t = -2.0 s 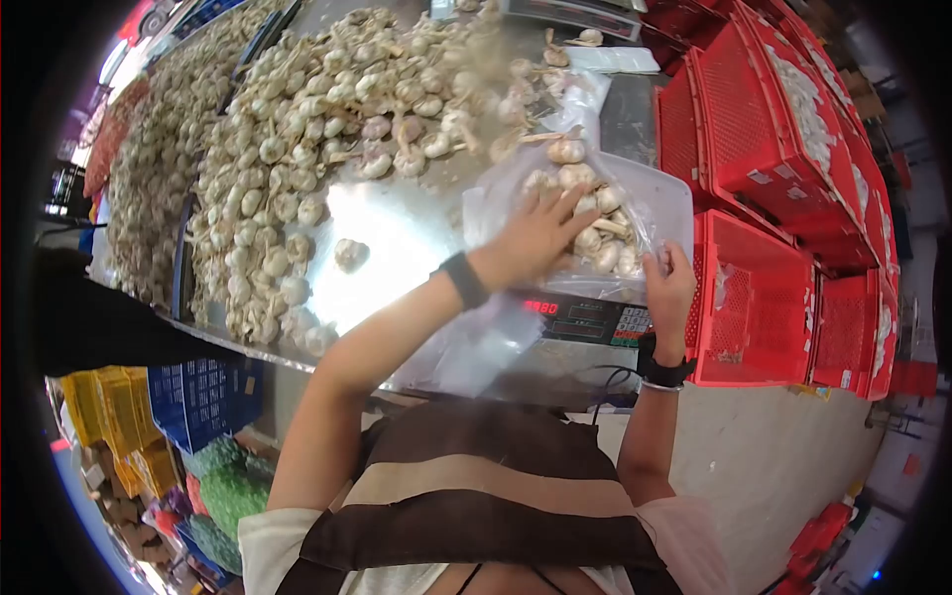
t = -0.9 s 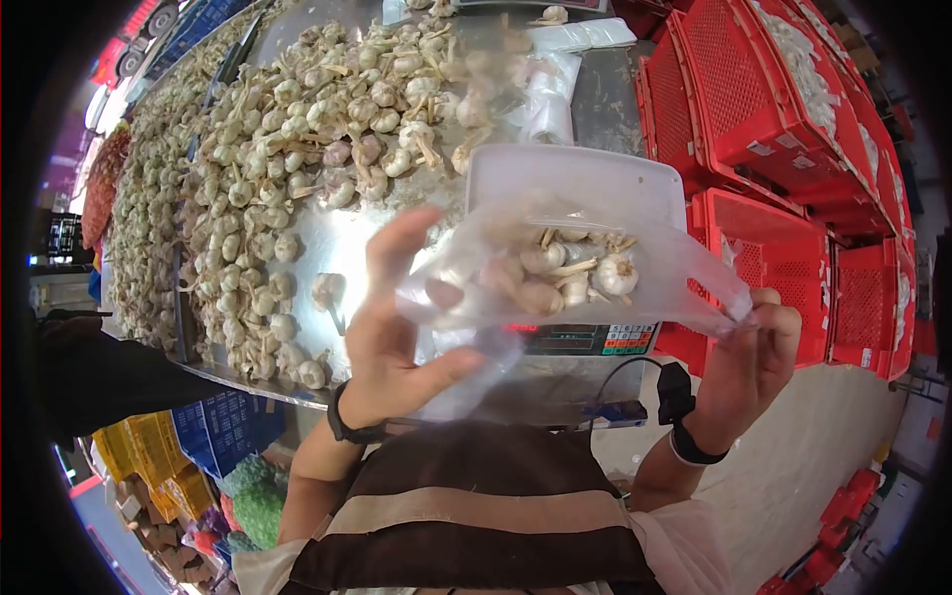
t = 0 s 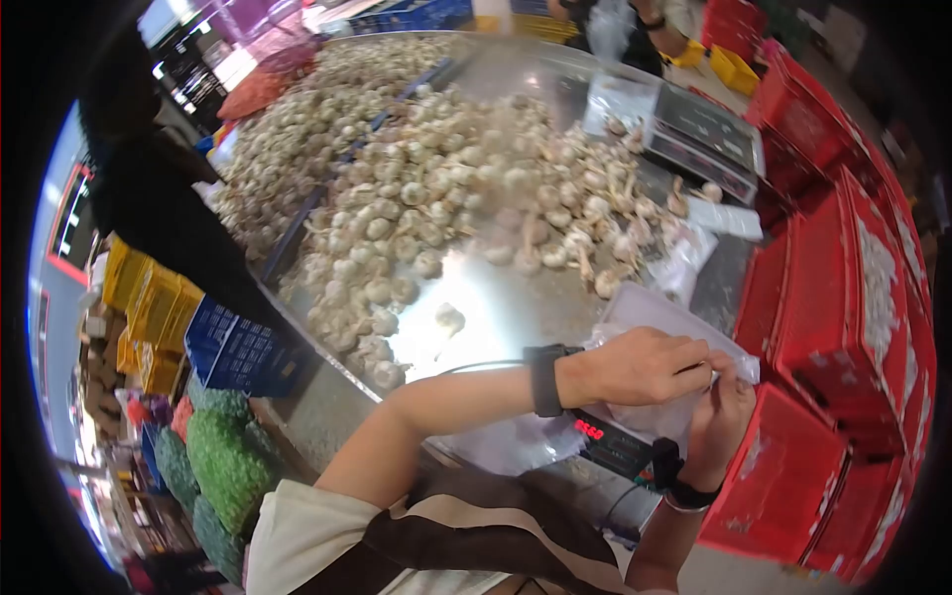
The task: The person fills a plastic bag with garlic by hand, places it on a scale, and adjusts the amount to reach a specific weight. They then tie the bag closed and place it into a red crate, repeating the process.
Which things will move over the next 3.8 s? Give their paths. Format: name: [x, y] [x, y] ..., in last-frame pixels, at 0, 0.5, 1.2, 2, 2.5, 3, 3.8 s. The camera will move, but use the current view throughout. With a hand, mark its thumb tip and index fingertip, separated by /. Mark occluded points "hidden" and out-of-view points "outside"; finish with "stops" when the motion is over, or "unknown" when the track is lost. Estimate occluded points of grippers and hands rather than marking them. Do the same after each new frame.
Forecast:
clear plastic bag of garlic: [654, 394] [654, 392] [710, 429] [765, 443] hidden hidden [763, 479]
clear plastic bag: hidden hidden hidden hidden [584, 455] [524, 442] [524, 399]
left hand: [680, 387]/[693, 374] [632, 371]/[630, 377] [671, 378]/[689, 379] [780, 397]/[787, 391] [614, 351]/[616, 345] [515, 431]/[517, 413] [495, 385]/[495, 387]
right hand: [728, 366]/[714, 360] [744, 352]/[734, 340] [681, 374]/[689, 361] [714, 395]/[707, 374] unknown

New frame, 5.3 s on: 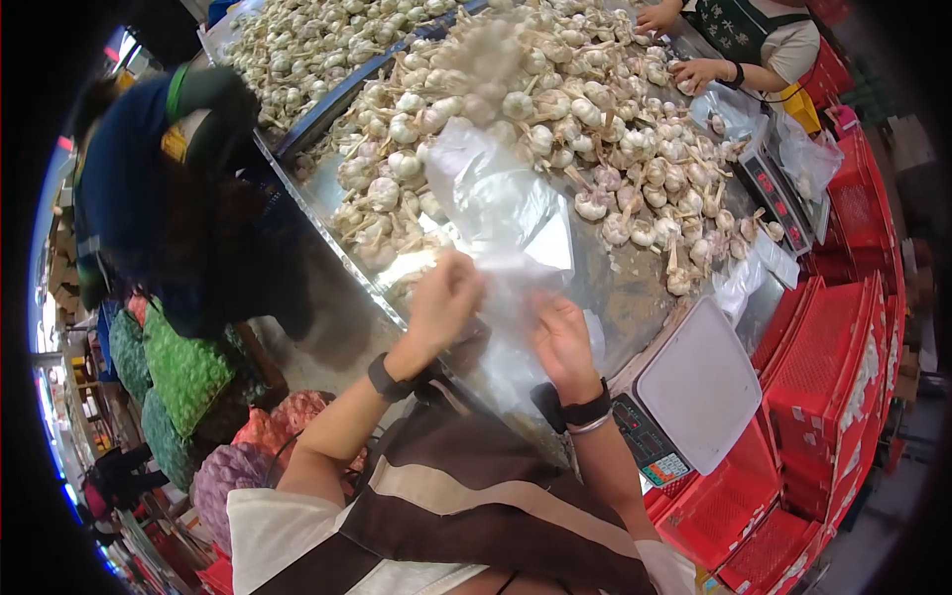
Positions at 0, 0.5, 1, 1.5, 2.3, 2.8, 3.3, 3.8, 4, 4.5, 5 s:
clear plastic bag: [498, 216] [411, 279] [300, 228] [358, 247] [533, 297] [556, 296] [539, 299] stops
white garlic bulb: [516, 264] [516, 264] [511, 232] [519, 219] [554, 274] hidden hidden hidden hidden hidden hidden
large white garlic bulb: hidden hidden hidden hidden hidden hidden [594, 190] [584, 182] [579, 194] [525, 188] [569, 276]
handful of purplish garlic bulbs: hidden hidden hidden hidden hidden [610, 195] [622, 188] [605, 178] [607, 180] [589, 217] [587, 214]
left hand: [480, 275]/[475, 276] [330, 227]/[327, 194] [259, 230]/[260, 220] [313, 225]/[312, 210] [494, 254]/[502, 246] [548, 237]/[558, 193] [592, 199]/[607, 180] [580, 183]/[592, 160] [580, 207]/[590, 171] [531, 219]/[527, 162] [514, 236]/[523, 210]
right hand: [535, 300]/[526, 292] [509, 329]/[530, 343] [495, 239]/[498, 214] [509, 202]/[498, 193] [544, 276]/[554, 260] [619, 215]/[643, 190] [614, 199]/[625, 186] [590, 181]/[620, 169] [599, 180]/[623, 172] [599, 210]/[604, 200] [587, 221]/[596, 203]

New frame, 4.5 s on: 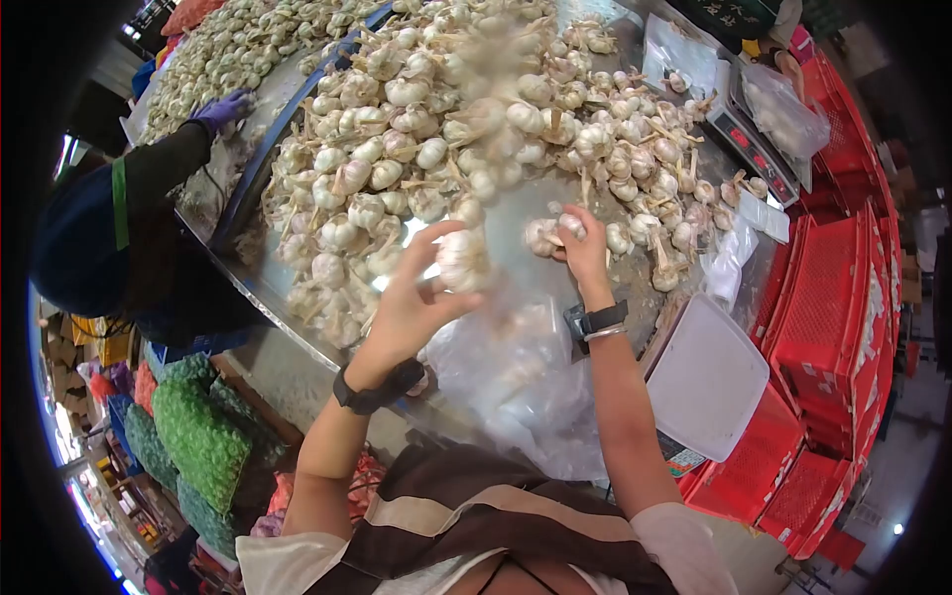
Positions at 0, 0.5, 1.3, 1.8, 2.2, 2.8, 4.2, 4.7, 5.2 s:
clear plastic bag: [506, 354] [506, 354] [506, 354] [522, 349] [487, 374] [462, 343] [444, 336] [436, 343] [471, 371]
large white garlic bulb: [464, 260] [542, 320] hidden hidden hidden hidden hidden hidden hidden
handful of purplish garlic bulbs: [553, 234] [550, 234] [607, 293] [600, 356] [533, 342] hidden hidden hidden hidden
garlic bulb with stem: hidden hidden hidden hidden hidden hidden [502, 187] [520, 221] [573, 354]
left hand: [479, 297]/[460, 224] [473, 289]/[476, 258] [449, 248]/[500, 250] [520, 386]/[508, 348] [460, 338]/[464, 305] [459, 390]/[444, 325] [390, 365]/[363, 301] [396, 380]/[367, 310] [408, 516]/[376, 388]
right hand: [562, 224]/[566, 211] [551, 244]/[557, 219] [632, 274]/[586, 253] [656, 347]/[623, 312] [583, 325]/[534, 303] [480, 208]/[468, 174] [495, 229]/[496, 219] [518, 236]/[513, 214] [564, 374]/[575, 348]

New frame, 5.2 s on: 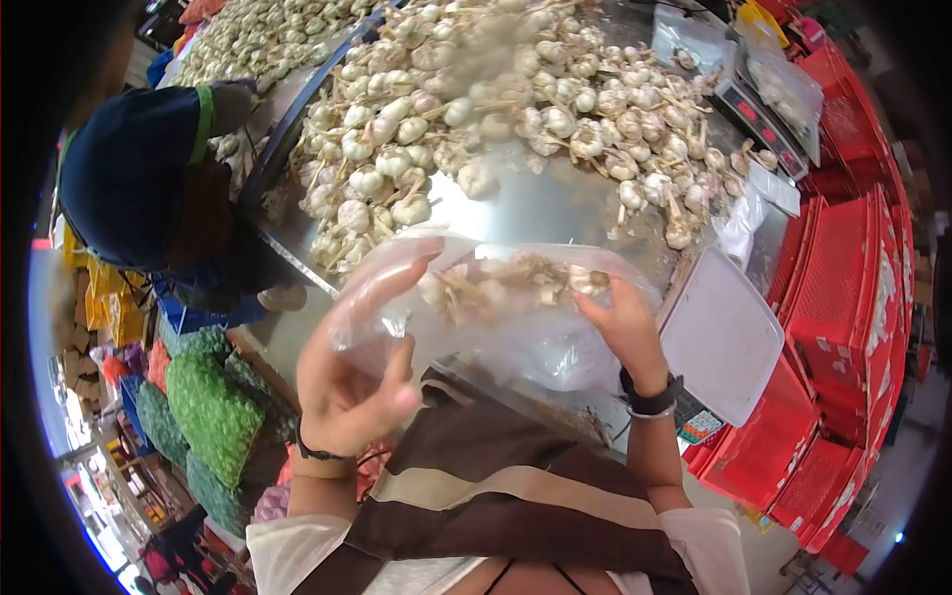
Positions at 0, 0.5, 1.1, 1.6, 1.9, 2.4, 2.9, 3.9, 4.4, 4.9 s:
clear plastic bag: [491, 295] [734, 343] [743, 380] [769, 375] [765, 374] [767, 365] [787, 400] [738, 359] [758, 382] [738, 360]
garlic bulb with stem: [591, 283] [771, 372] [756, 363] [767, 399] [631, 437] [580, 420] stops
left hand: [421, 384]/[402, 258] [735, 372]/[764, 296] [798, 376]/[832, 351] [747, 377]/[781, 321] [737, 378]/[762, 316] [757, 367]/[763, 342] [787, 425]/[810, 400] [716, 354]/[730, 359] [791, 389]/[790, 380] [772, 359]/[775, 353]
right hand: [582, 303]/[593, 280] [760, 380]/[781, 364] [752, 390]/[769, 357] [761, 426]/[786, 395] [646, 471]/[653, 433] [738, 409]/[774, 398] [827, 453]/[836, 448] [788, 373]/[787, 368] [807, 387]/[808, 374] [780, 365]/[779, 356]

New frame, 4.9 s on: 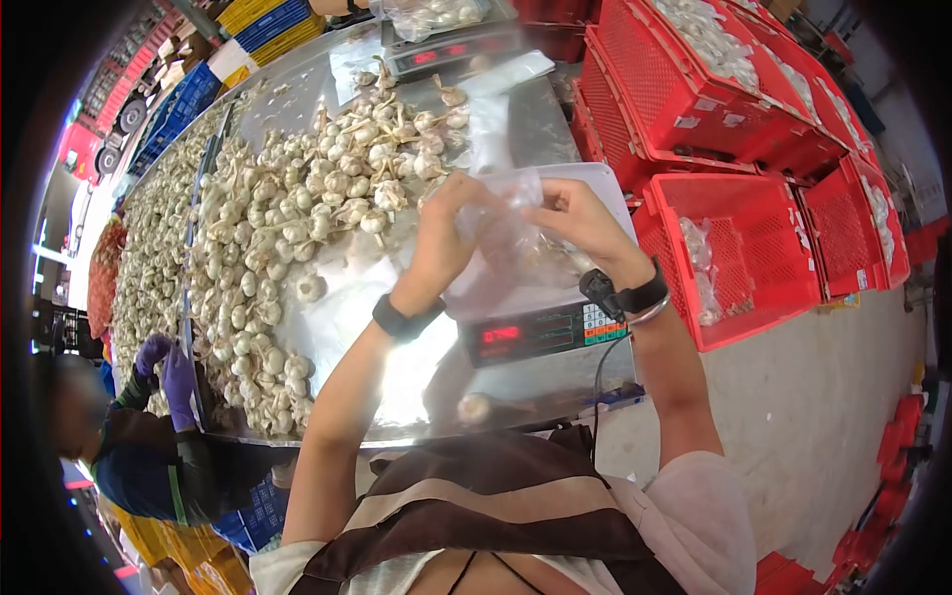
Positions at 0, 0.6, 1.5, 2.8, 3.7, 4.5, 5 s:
clear plastic bag: [521, 245] [544, 240] [668, 295] [707, 262] hidden hidden hidden
clear plastic bag: hidden hidden [476, 305] [351, 326] [196, 451] [216, 532] [218, 495]
clear plastic bag: hidden hidden hidden hidden [384, 379] [344, 332] [301, 357]
left hand: [502, 219]/[497, 212] [505, 201]/[507, 179] [688, 316]/[664, 241] [336, 351]/[337, 358] [172, 498]/[173, 488] [171, 574]/[176, 583] [167, 499]/[167, 497]
right hand: [526, 211]/[522, 205] [556, 213]/[541, 205] [706, 309]/[691, 275] [742, 226]/[737, 221] [411, 364]/[414, 362] [388, 262]/[383, 256] [337, 378]/[319, 365]

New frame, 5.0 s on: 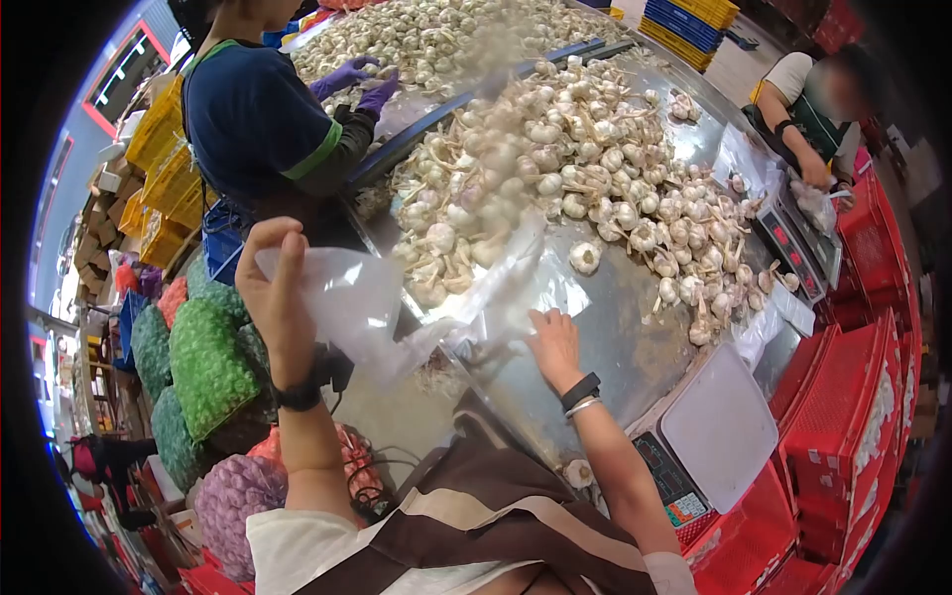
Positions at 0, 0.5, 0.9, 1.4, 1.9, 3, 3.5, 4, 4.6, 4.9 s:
clear plastic bag: [350, 305] [214, 294] [513, 411] [536, 392] [539, 364] [572, 398] [567, 385] [605, 402] [634, 378] [552, 370]
clear plastic bag: [528, 290] [556, 305] [568, 275] [605, 343] hidden hidden hidden hidden hidden hidden
garlic bulb with stem: [579, 473] [579, 473] [579, 473] [579, 473] [574, 467] [608, 415] [604, 414] [657, 418] [687, 415] hidden
left hand: [292, 234]/[292, 229] [155, 267]/[154, 258] [550, 360]/[564, 353] [557, 342]/[556, 337] [546, 341]/[542, 344] [580, 370]/[567, 369] [545, 348]/[530, 344] [552, 388]/[573, 355] [594, 347]/[594, 353] [524, 320]/[546, 312]
right hand: [531, 340]/[534, 316] [614, 302]/[617, 301] [613, 339]/[622, 343] [606, 401]/[611, 408] [567, 466]/[580, 449] [610, 397]/[601, 392] [614, 391]/[606, 389] [664, 394]/[656, 393] [694, 375]/[677, 378] [589, 380]/[586, 370]

